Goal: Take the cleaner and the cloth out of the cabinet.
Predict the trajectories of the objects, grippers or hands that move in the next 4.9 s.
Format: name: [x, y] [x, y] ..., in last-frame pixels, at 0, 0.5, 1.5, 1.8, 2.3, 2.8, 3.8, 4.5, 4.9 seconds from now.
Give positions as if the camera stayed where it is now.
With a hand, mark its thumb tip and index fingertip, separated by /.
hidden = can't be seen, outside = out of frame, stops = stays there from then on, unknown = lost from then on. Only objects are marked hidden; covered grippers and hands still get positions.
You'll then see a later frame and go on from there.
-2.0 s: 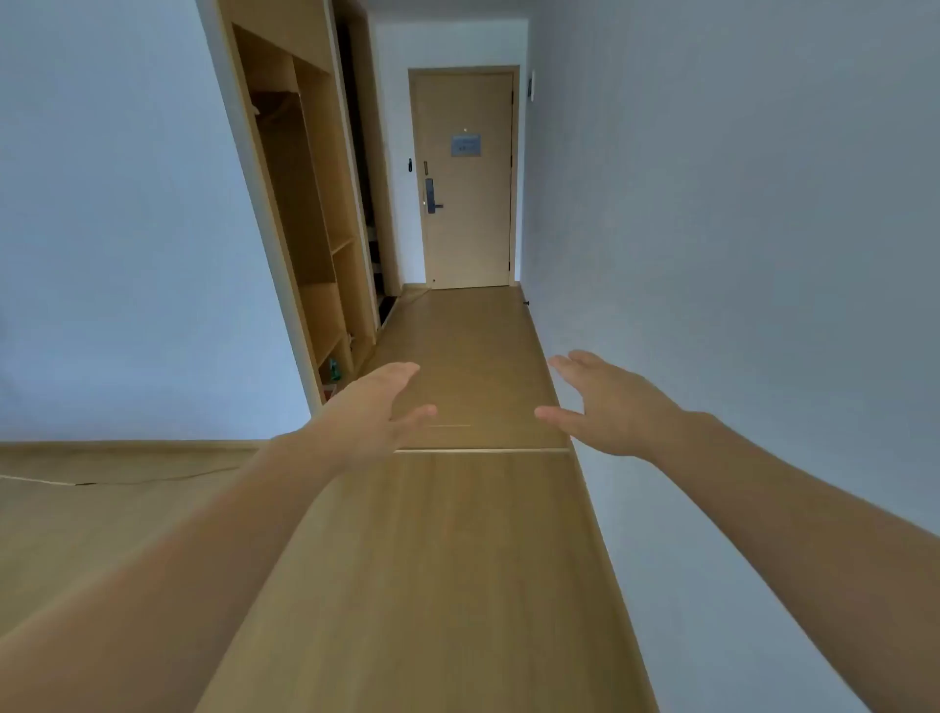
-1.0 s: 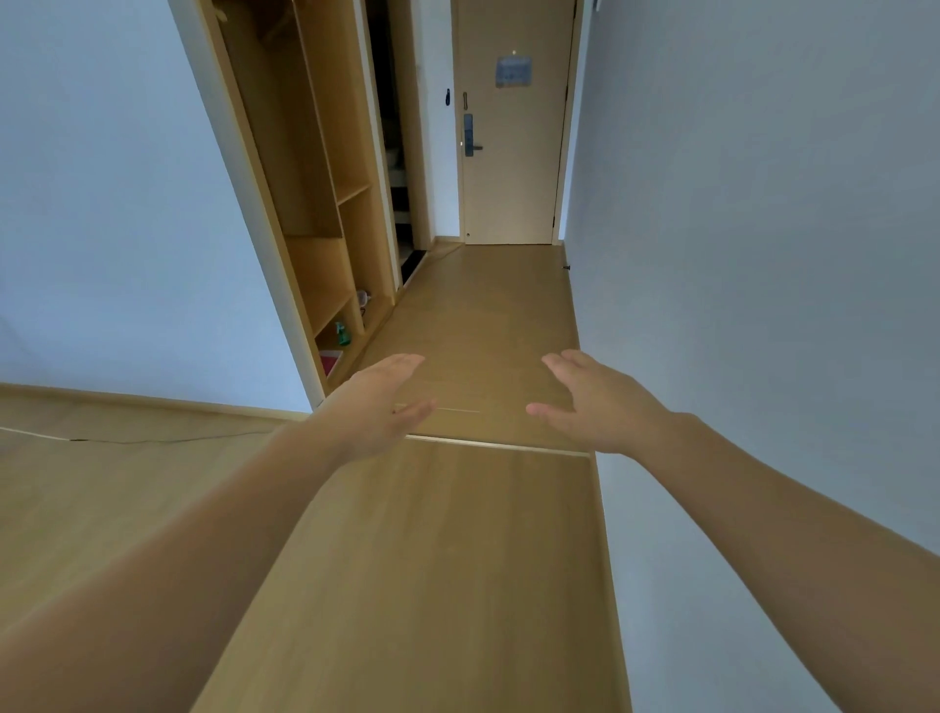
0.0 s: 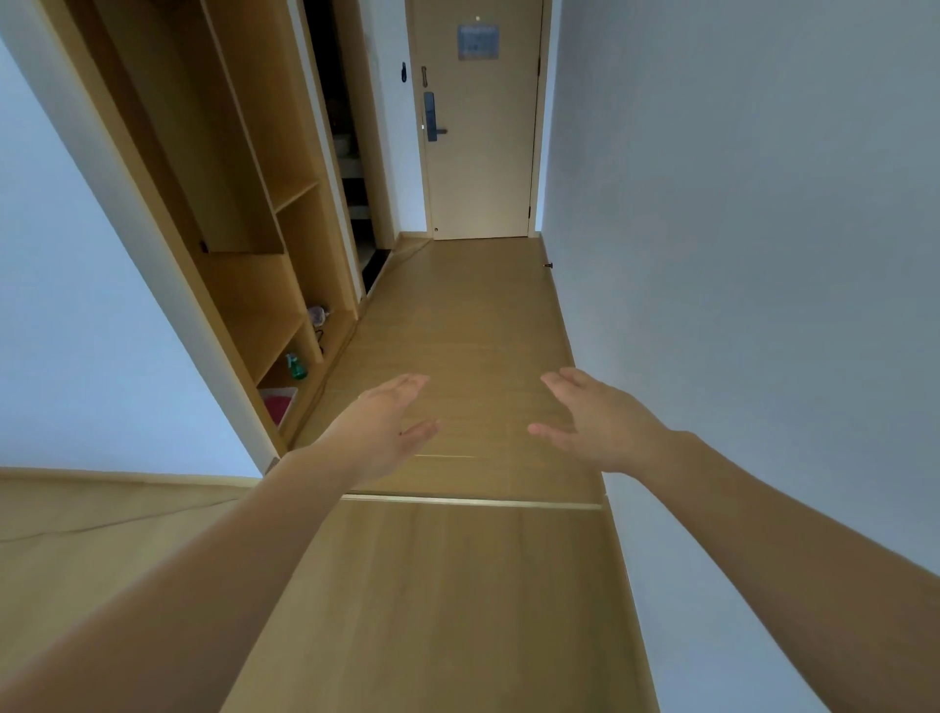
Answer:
left hand: [440, 417]/[428, 367] [475, 324]/[459, 295] [419, 254]/[404, 242] [406, 249]/[393, 244] [398, 227]/[382, 226] [359, 227]/[345, 226] [274, 223]/[254, 222] [243, 228]/[222, 226] [262, 273]/[246, 274]
right hand: [528, 423]/[543, 368] [537, 319]/[538, 288] [459, 244]/[459, 229] [440, 238]/[438, 224] [425, 217]/[414, 208] [384, 215]/[370, 206] [289, 212]/[272, 206] [258, 222]/[241, 219] [271, 264]/[257, 263]

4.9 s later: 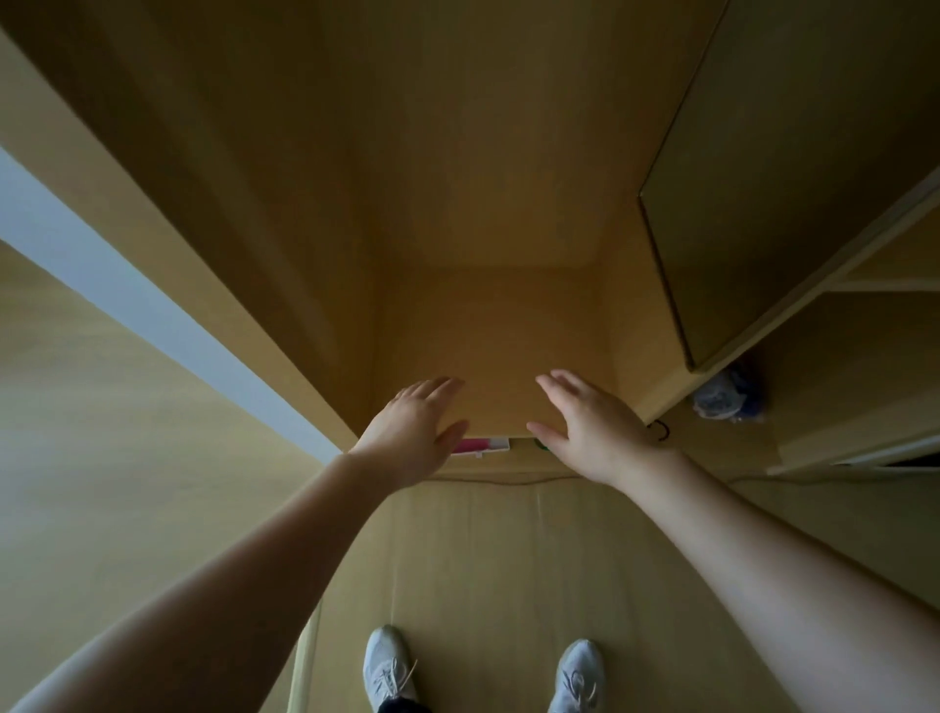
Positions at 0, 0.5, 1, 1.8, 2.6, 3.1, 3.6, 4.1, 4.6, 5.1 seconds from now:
teal spray bottle: [546, 442] [546, 442] [546, 442] [542, 441] [524, 467] [477, 493] [449, 507] [422, 507] stops
pink cloth: [470, 445] [470, 445] [470, 445] [470, 445] [470, 445] [470, 445] [470, 445] [470, 445] [453, 433] [451, 438]
left hand: [465, 419]/[460, 372] [468, 504]/[465, 473] [481, 489]/[481, 464] [492, 480]/[495, 456] [491, 481]/[493, 455] [479, 490]/[475, 468] [457, 497]/[454, 485] [427, 496]/[425, 486] stops
right hand: [527, 418]/[536, 368] [507, 505]/[511, 471] [503, 493]/[504, 466] [549, 444]/[551, 414] [535, 464]/[526, 450] [489, 484]/[482, 472] [475, 484]/[475, 476] [461, 460]/[456, 438] [458, 437]/[456, 439] [458, 440]/[459, 437]

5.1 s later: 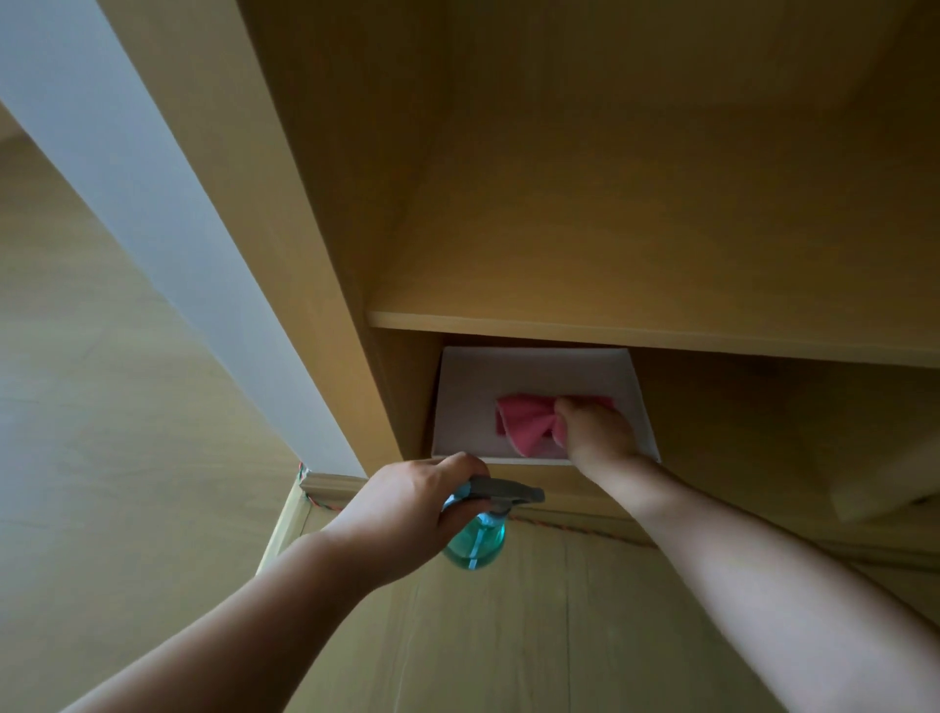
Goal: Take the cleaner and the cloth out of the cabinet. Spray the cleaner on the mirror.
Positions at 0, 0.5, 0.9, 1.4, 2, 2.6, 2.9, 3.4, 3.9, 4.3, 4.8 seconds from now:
teal spray bottle: [477, 529] [582, 556] [781, 535] outside hidden hidden hidden hidden hidden hidden hidden
pink cloth: [540, 420] [645, 513] [837, 373] hidden hidden hidden hidden hidden hidden hidden hidden
left hand: [487, 500]/[486, 478] [598, 524]/[597, 495] [782, 465]/[780, 419] outside unknown
right hand: [557, 424]/[557, 419] [621, 427]/[605, 427] [793, 319]/[775, 313] unknown

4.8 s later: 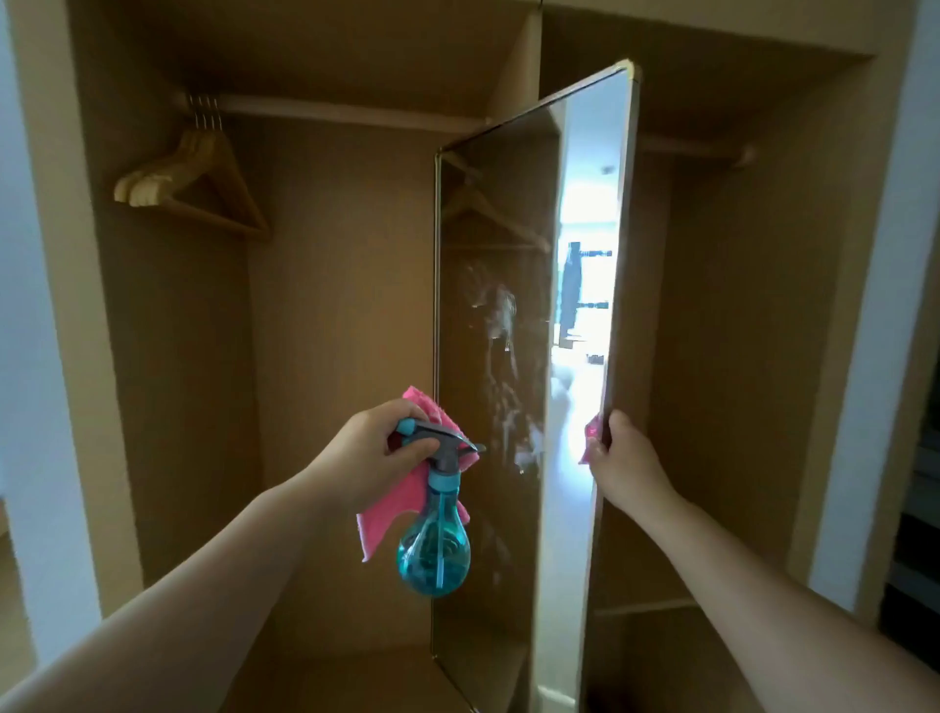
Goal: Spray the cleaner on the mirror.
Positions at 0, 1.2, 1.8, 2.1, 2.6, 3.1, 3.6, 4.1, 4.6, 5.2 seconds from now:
teal spray bottle: [436, 525] [504, 513] [510, 520] [518, 520] [546, 477] [561, 450] [624, 363] [634, 354] [617, 353] [596, 353]
pink cloth: [402, 488] [468, 487] [470, 495] [463, 500] [470, 489] [447, 453] [436, 423] [416, 434] [405, 441] [373, 460]
tall framed mirror: [524, 397] [517, 386] [550, 388] stops
left hand: [434, 437]/[434, 434] [497, 436]/[494, 434] [501, 439]/[499, 436] [494, 442]/[492, 429] [504, 409]/[502, 430] [458, 400]/[474, 349] [438, 368]/[449, 377] [428, 372]/[441, 377] [416, 375]/[431, 379] [373, 385]/[388, 386]
right hand: [590, 434]/[593, 436] [597, 427]/[613, 381] [514, 469]/[507, 452] [494, 466]/[494, 444] [532, 397]/[523, 364] [545, 360]/[526, 362] [612, 294]/[602, 298] [629, 283]/[621, 292] [606, 279]/[594, 283] [579, 286]/[573, 288]

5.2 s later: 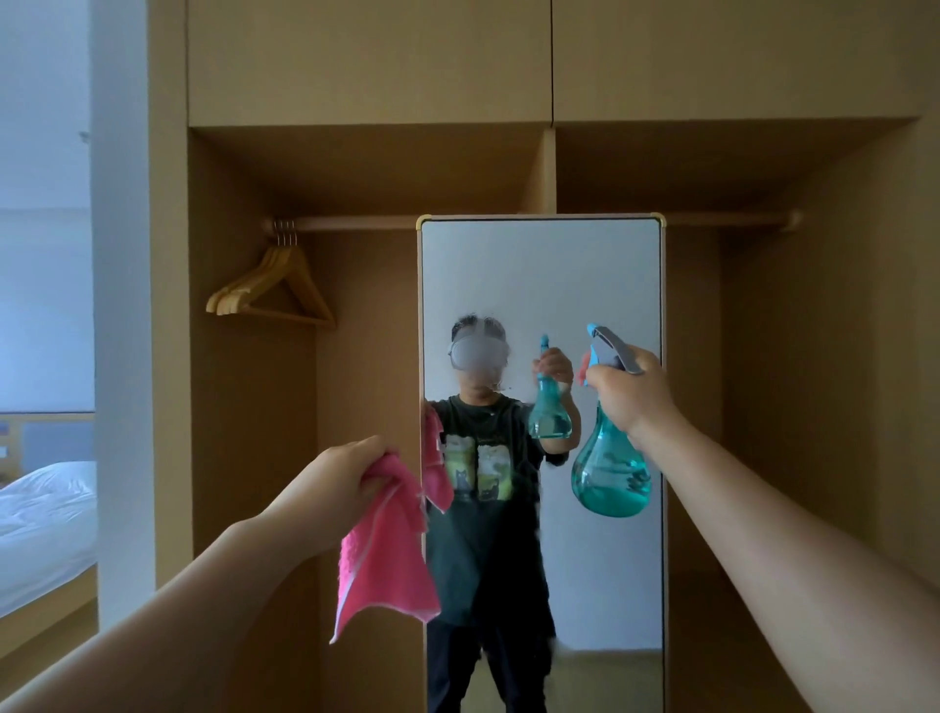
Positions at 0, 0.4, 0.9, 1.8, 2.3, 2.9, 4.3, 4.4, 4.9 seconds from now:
teal spray bottle: [613, 441] [571, 447] [554, 472] [538, 597] [582, 594] [659, 606] [715, 698] [716, 707] outside
pink cloth: [386, 548] [365, 552] [358, 560] [362, 613] [396, 612] [457, 610] [493, 663] [494, 668] [465, 671]
left hand: [391, 472]/[404, 473] [373, 477]/[386, 478] [365, 485]/[380, 487] [373, 534]/[387, 536] [404, 531]/[414, 531] [468, 532]/[480, 537] [502, 588]/[515, 592] [499, 593]/[517, 600] [474, 593]/[486, 601]
right hand: [593, 372]/[582, 376] [550, 378]/[536, 379] [535, 402]/[527, 403] [503, 513]/[505, 523] [551, 504]/[548, 510] [627, 514]/[620, 513] [666, 587]/[665, 579] [666, 591]/[665, 585] [642, 606]/[639, 607]

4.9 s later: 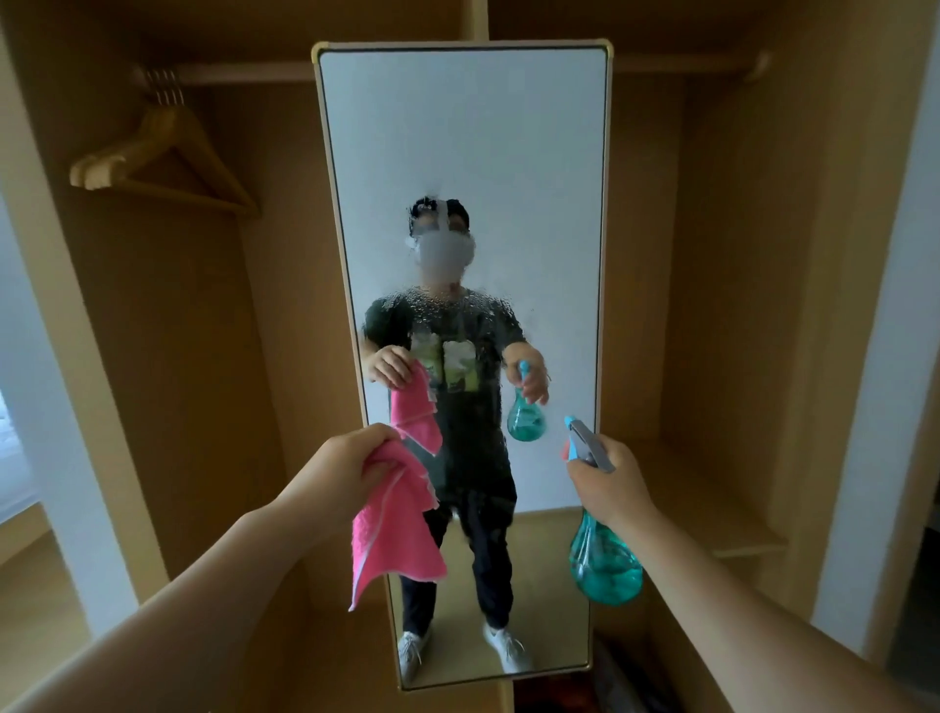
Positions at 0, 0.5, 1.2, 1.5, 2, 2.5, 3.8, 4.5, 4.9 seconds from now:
teal spray bottle: [604, 537] [563, 537] [491, 543] [484, 561] [481, 613] [507, 640] [609, 635] [626, 689] outside
pink cloth: [395, 522] [352, 527] [289, 546] [297, 557] [312, 599] [331, 616] [423, 600] [437, 633] [435, 670]
left hand: [404, 458]/[413, 462] [356, 460]/[365, 463] [295, 479]/[305, 477] [301, 493]/[311, 490] [314, 535]/[322, 535] [333, 553]/[342, 549] [427, 538]/[435, 539] [440, 573]/[451, 575] [439, 614]/[445, 609]
right hand: [568, 458]/[565, 459] [526, 451]/[530, 469] [456, 458]/[453, 470] [450, 485]/[440, 483] [446, 539]/[434, 536] [470, 553]/[464, 561] [576, 553]/[570, 547] [588, 604]/[579, 590] [588, 637]/[580, 626]

